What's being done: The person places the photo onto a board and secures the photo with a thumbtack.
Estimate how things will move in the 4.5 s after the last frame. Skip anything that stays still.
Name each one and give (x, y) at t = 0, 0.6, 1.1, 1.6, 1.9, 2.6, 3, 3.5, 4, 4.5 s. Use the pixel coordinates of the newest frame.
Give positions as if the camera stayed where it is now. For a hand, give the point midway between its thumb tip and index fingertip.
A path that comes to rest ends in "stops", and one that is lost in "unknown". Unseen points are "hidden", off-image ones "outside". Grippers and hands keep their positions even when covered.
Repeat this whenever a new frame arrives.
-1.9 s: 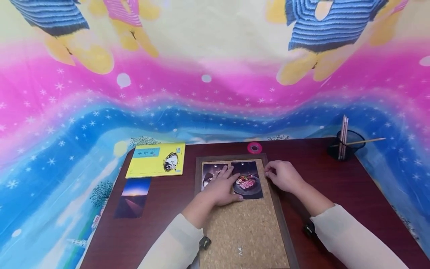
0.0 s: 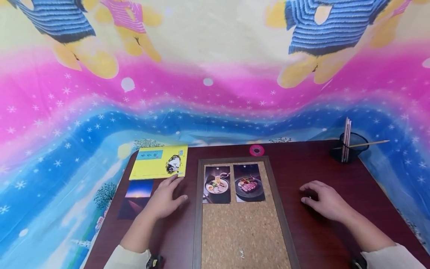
sunset landscape photo: (135, 198) (135, 198) (135, 198) (142, 197) (142, 199) (143, 200) (142, 199) (142, 200) (147, 198) (160, 198)
small metal thumbtack: hidden (310, 197) (310, 197) (308, 197) (308, 197) (308, 197) (308, 197) (309, 195) (308, 194) (301, 196)
left hand: (187, 188) (162, 189) (146, 191) (139, 195) (142, 196) (143, 204) (143, 204) (143, 202) (149, 198) (164, 196)
right hand: (304, 195) (312, 200) (311, 198) (309, 198) (311, 199) (312, 199) (311, 199) (312, 196) (312, 194) (305, 195)

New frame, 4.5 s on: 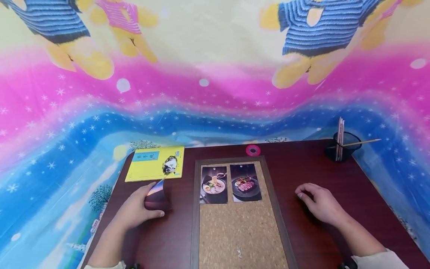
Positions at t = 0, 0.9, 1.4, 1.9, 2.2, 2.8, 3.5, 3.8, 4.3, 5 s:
sunset landscape photo: (157, 197) (193, 201) (210, 208) (227, 218) (232, 219) (238, 234) stops
small metal thumbtack: (297, 194) (282, 194) (272, 197) (264, 198) (260, 197) (253, 200) (243, 207) (236, 206) (230, 207) (229, 207)
left hand: (161, 197) (196, 201) (212, 207) (227, 218) (233, 220) (238, 226) (232, 229) stops
right hand: (301, 194) (286, 195) (274, 198) (267, 200) (262, 198) (255, 201) (246, 208) (239, 208) (232, 208) (232, 209)

